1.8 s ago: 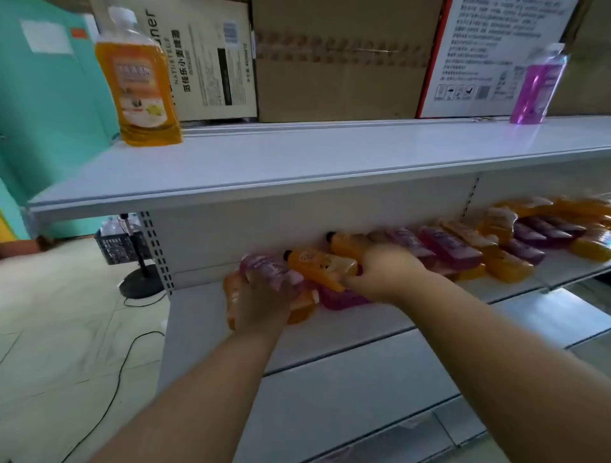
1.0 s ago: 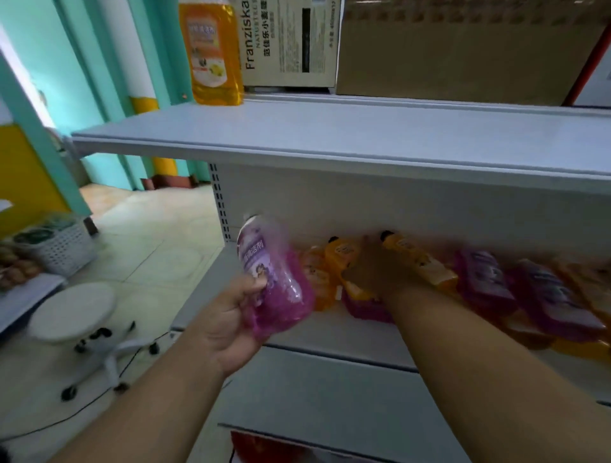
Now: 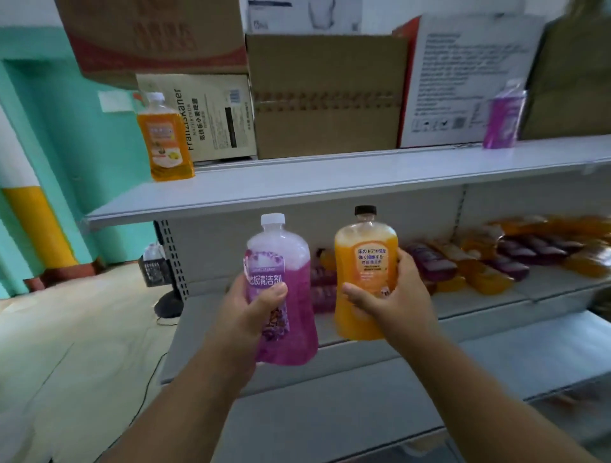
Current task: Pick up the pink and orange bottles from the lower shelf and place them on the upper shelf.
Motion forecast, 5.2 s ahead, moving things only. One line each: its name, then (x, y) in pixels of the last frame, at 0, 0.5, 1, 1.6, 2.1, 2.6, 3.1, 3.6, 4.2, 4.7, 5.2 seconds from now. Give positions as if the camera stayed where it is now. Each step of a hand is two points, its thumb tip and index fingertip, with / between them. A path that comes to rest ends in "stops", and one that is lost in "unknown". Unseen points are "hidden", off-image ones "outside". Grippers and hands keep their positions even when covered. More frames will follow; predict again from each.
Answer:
pink bottle with white cap: (280, 294) (484, 200) (593, 128) (572, 120) (556, 120) (530, 120) (526, 120) (519, 121) stops
orange bottle with black cap: (367, 277) outside outside outside (606, 99) (599, 109) (596, 113) outside outside outside outside
left hand: (287, 288)/(286, 271) (553, 183)/(484, 173) outside/(599, 112) (605, 116)/(585, 107) (582, 119)/(587, 74) (556, 114)/(551, 80) (552, 113)/(545, 81) outside outside outside outside
right hand: (340, 286)/(377, 250) outside outside outside outside outside outside outside outside outside outside

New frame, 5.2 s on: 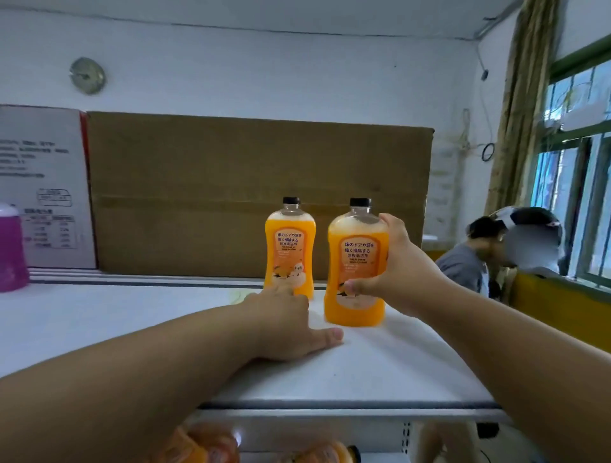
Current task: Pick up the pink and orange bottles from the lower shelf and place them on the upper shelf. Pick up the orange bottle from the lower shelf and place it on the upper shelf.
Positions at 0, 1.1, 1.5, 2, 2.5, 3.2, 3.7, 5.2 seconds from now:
orange bottle with black cap: (357, 266) (340, 253) (345, 250) stops
orange bottle with black cap: hidden hidden hidden outside outside (131, 456) outside hidden
left hand: (345, 336)/(300, 329) (340, 330)/(305, 309) (265, 356)/(251, 311) outside outside outside/(162, 419) outside outside
right hand: (339, 286)/(375, 213) (326, 260)/(357, 202) (224, 267)/(261, 197) outside outside outside outside unknown

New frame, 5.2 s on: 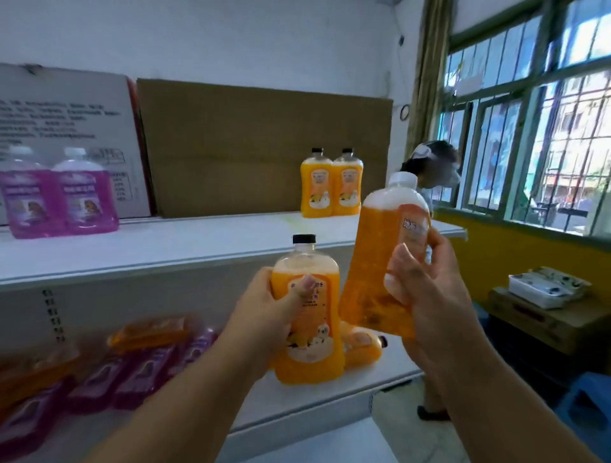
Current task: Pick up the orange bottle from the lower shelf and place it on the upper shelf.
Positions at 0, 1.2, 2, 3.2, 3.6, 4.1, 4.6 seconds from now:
orange bottle with black cap: (306, 313) (401, 184) (385, 180) (426, 165) hidden hidden hidden
orange bottle with white cap: (387, 260) (447, 175) (418, 187) (340, 178) (57, 209) outside outside
left hand: (310, 276)/(296, 269) (405, 181)/(388, 147) (387, 181)/(386, 149) (371, 205)/(323, 185) (66, 279)/outside outside unknown
right hand: (401, 247)/(410, 221) (448, 174)/(455, 153) (418, 184)/(429, 163) (361, 158)/(370, 128) (15, 192)/(55, 133) outside unknown

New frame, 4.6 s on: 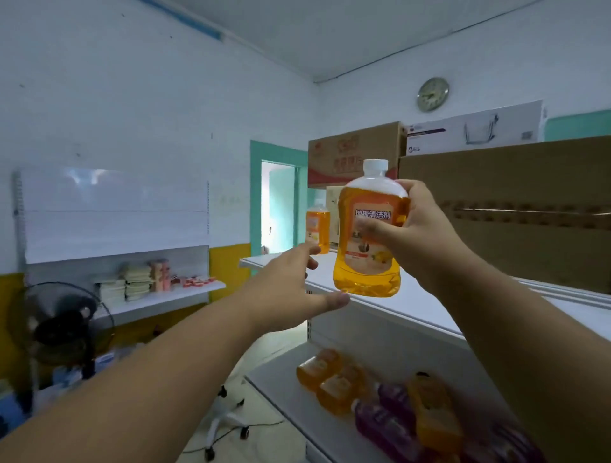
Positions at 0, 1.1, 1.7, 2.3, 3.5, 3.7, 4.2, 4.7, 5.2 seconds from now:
orange bottle with white cap: (370, 232) (344, 237) (350, 232) stops
orange bottle with white cap: (319, 368) (319, 368) (319, 368) (319, 368) (323, 362) (320, 367) (268, 342) (223, 337) (188, 266)
orange bottle with white cap: (343, 388) (343, 388) (343, 388) (343, 388) (343, 388) (343, 388) (341, 383) (298, 368) (250, 282)
left hand: (350, 293)/(324, 245) (312, 261)/(312, 262) (313, 262)/(316, 259) (311, 259)/(317, 252) (323, 367)/(315, 355) (324, 369)/(318, 367) (260, 348)/(270, 334) (210, 342)/(228, 327) (163, 272)/(201, 254)
right hand: (356, 219)/(383, 186) (317, 241)/(346, 204) (328, 237)/(349, 213) (309, 227)/(326, 200) (299, 347)/(314, 339) (307, 347)/(319, 341) (324, 376)/(332, 372) (265, 373)/(308, 350) (212, 280)/(260, 257)

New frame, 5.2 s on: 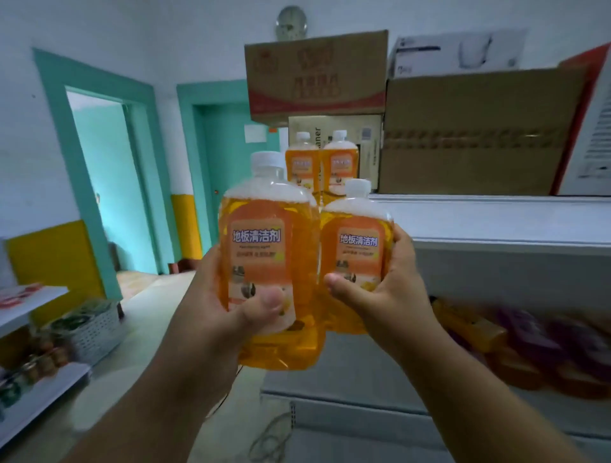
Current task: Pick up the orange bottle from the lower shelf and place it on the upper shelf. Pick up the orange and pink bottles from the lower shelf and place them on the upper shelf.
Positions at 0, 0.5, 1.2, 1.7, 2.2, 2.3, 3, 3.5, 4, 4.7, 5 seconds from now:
orange bottle with white cap: (270, 267) (388, 156) (399, 182) (377, 178) stops
orange bottle with white cap: (355, 261) (491, 140) (466, 178) (443, 174) (441, 173) (440, 173) (421, 170) stops
orange bottle with black cap: (468, 325) (468, 325) (468, 325) (468, 325) (468, 325) (468, 325) (468, 325) (468, 325) (468, 325) (473, 320) (496, 318)
left hand: (288, 298)/(268, 236) (417, 158)/(381, 139) (417, 193)/(420, 123) (391, 186)/(394, 133) (390, 184)/(392, 132) (392, 182)/(393, 132) (421, 218)/(400, 212) (428, 210)/(414, 199) (473, 357)/(464, 345) (483, 313)/(460, 319) (492, 310)/(493, 300)
right hand: (323, 278)/(372, 216) (470, 137)/(513, 105) (453, 182)/(477, 145) (432, 178)/(451, 131) (427, 185)/(452, 130) (426, 186)/(450, 131) (411, 180)/(433, 133) (431, 158)/(457, 117) (498, 301)/(518, 271) (537, 336)/(542, 315) (532, 329)/(539, 321)

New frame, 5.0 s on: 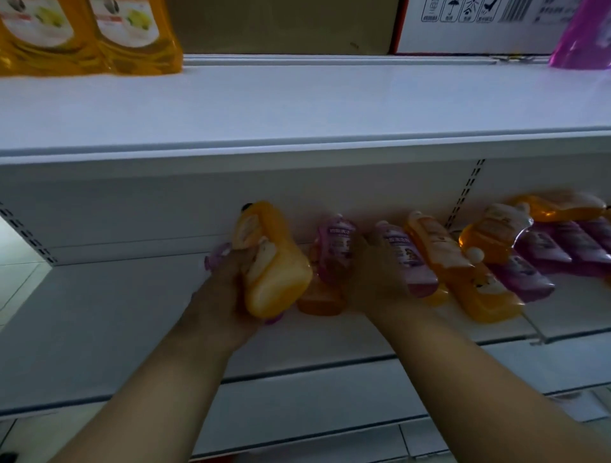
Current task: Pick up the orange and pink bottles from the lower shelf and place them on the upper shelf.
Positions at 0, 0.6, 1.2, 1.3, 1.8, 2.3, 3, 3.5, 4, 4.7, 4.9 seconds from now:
orange bottle with black cap: (270, 260) (206, 336) (246, 451) (333, 462) hidden outside outside outside outside outside outside
pink bottle with white cap: (337, 248) (306, 269) outside outside hidden outside outside outside outside outside hidden
left hand: (264, 250)/(270, 233) (204, 325)/(214, 301) outside/(280, 378) outside/(362, 364) unknown
right hand: (329, 257)/(345, 241) (288, 281)/(310, 256) outside/(480, 415) outside unknown

